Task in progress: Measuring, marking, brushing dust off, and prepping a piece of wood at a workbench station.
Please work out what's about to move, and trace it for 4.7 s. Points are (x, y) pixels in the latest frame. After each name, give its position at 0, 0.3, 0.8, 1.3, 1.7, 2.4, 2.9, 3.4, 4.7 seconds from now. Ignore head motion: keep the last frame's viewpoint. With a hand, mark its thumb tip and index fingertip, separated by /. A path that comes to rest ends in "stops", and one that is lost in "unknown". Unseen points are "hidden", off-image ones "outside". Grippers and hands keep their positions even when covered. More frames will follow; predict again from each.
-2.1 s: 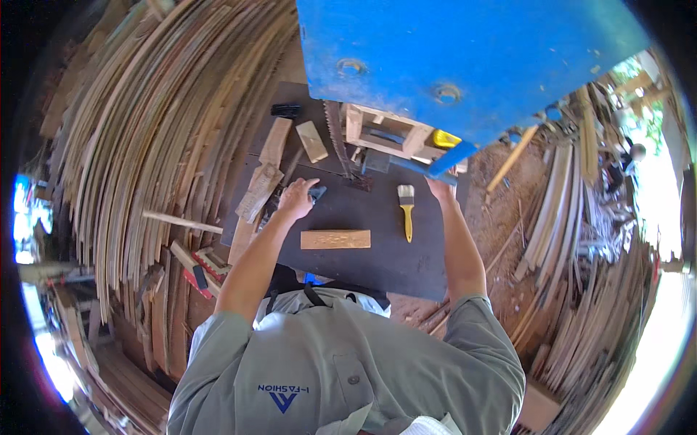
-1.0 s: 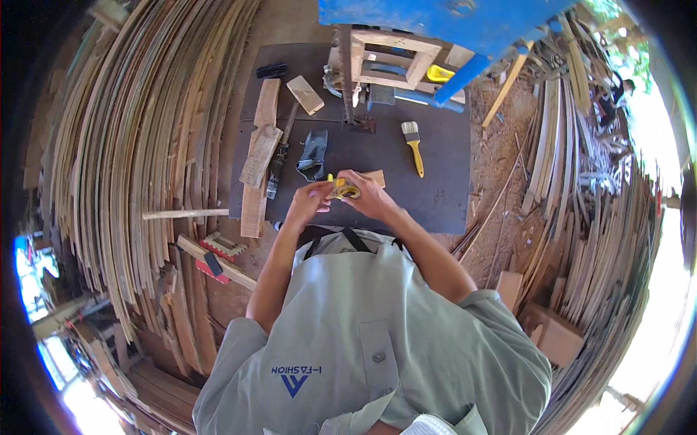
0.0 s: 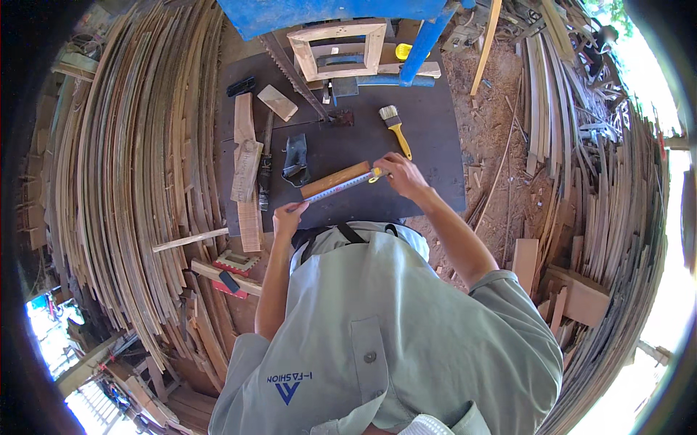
left hand: (306, 204)/(299, 207) (306, 200)/(299, 198) (303, 194)/(300, 193) (302, 197)/(300, 193) (304, 196)/(301, 194) (304, 196)/(301, 196) (298, 183)/(296, 183) (299, 186)/(298, 183) (302, 184)/(301, 180)
right hand: (390, 175)/(377, 164) (386, 181)/(378, 167) (387, 190)/(383, 176) (387, 188)/(384, 175) (387, 188)/(384, 174) (383, 188)/(380, 173) (381, 170)/(379, 157) (383, 172)/(379, 159) (377, 181)/(368, 166)

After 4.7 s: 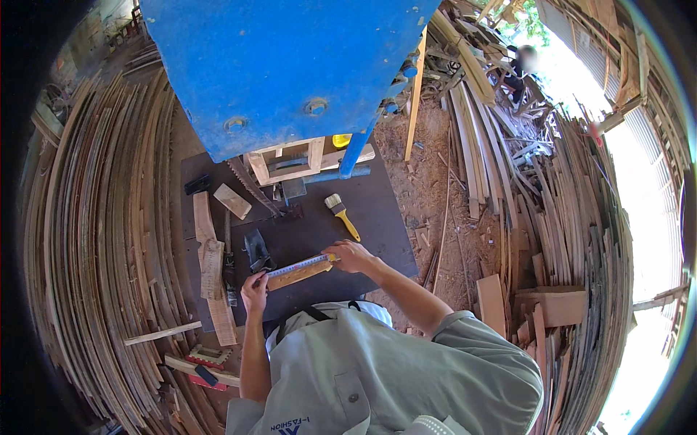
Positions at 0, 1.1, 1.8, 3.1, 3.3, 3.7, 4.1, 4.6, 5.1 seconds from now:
yellow tape measure: (331, 257) (336, 265) (336, 266) (336, 266) (336, 266) (341, 265) (337, 268) (337, 267) (343, 268)
left hand: (266, 277)/(264, 273) (268, 277)/(265, 273) (265, 280)/(262, 277) (265, 283)/(263, 282) (265, 283)/(261, 283) (265, 285)/(263, 286) (266, 287)/(264, 288) stops
right hand: (333, 265)/(323, 252) (336, 273)/(330, 261) (333, 273)/(332, 258) (330, 271)/(331, 262) (331, 273)/(332, 263) (337, 272)/(336, 261) (333, 275)/(332, 264) (333, 276)/(331, 265) (340, 276)/(337, 265)

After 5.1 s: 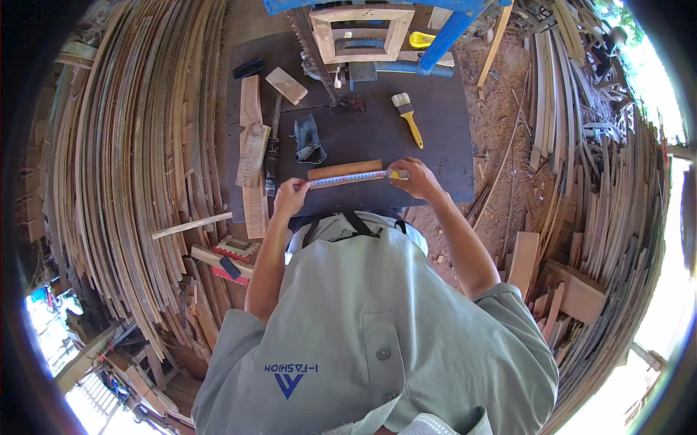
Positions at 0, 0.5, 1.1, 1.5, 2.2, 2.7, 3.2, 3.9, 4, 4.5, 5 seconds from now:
yellow tape measure: (397, 174) (391, 177) (398, 181) (403, 185) (382, 192) (377, 191) (374, 193) (393, 186) (406, 184) (391, 178) (369, 195)
left hand: (308, 184)/(304, 185) (309, 186)/(306, 187) (311, 174)/(304, 177) (361, 163)/(358, 162) (378, 163)/(376, 160) (372, 164)/(373, 160) (373, 166)/(373, 164) (357, 158)/(355, 156) (331, 159)/(328, 158) (312, 177)/(303, 169) (341, 189)/(342, 177)
right hand: (392, 181)/(391, 169) (385, 184)/(386, 171) (391, 187)/(390, 175) (394, 188)/(399, 175) (374, 202)/(386, 183) (366, 203)/(381, 183) (361, 204)/(382, 186) (389, 186)/(394, 182) (402, 183)/(402, 180) (387, 176)/(384, 172) (367, 205)/(365, 185)

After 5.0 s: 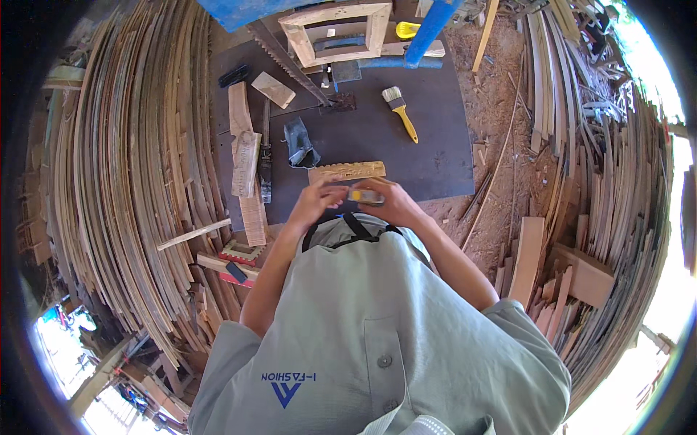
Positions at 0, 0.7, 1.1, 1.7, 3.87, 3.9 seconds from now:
yellow tape measure: (365, 196) (404, 174) (396, 174) stops
left hand: (337, 191)/(337, 179) (303, 182)/(299, 182) (309, 181)/(306, 180) (309, 181)/(306, 182) (308, 174)/(289, 155) (309, 176)/(294, 160)
right hand: (364, 206)/(360, 185) (405, 183)/(397, 168) (398, 182)/(390, 167) stops

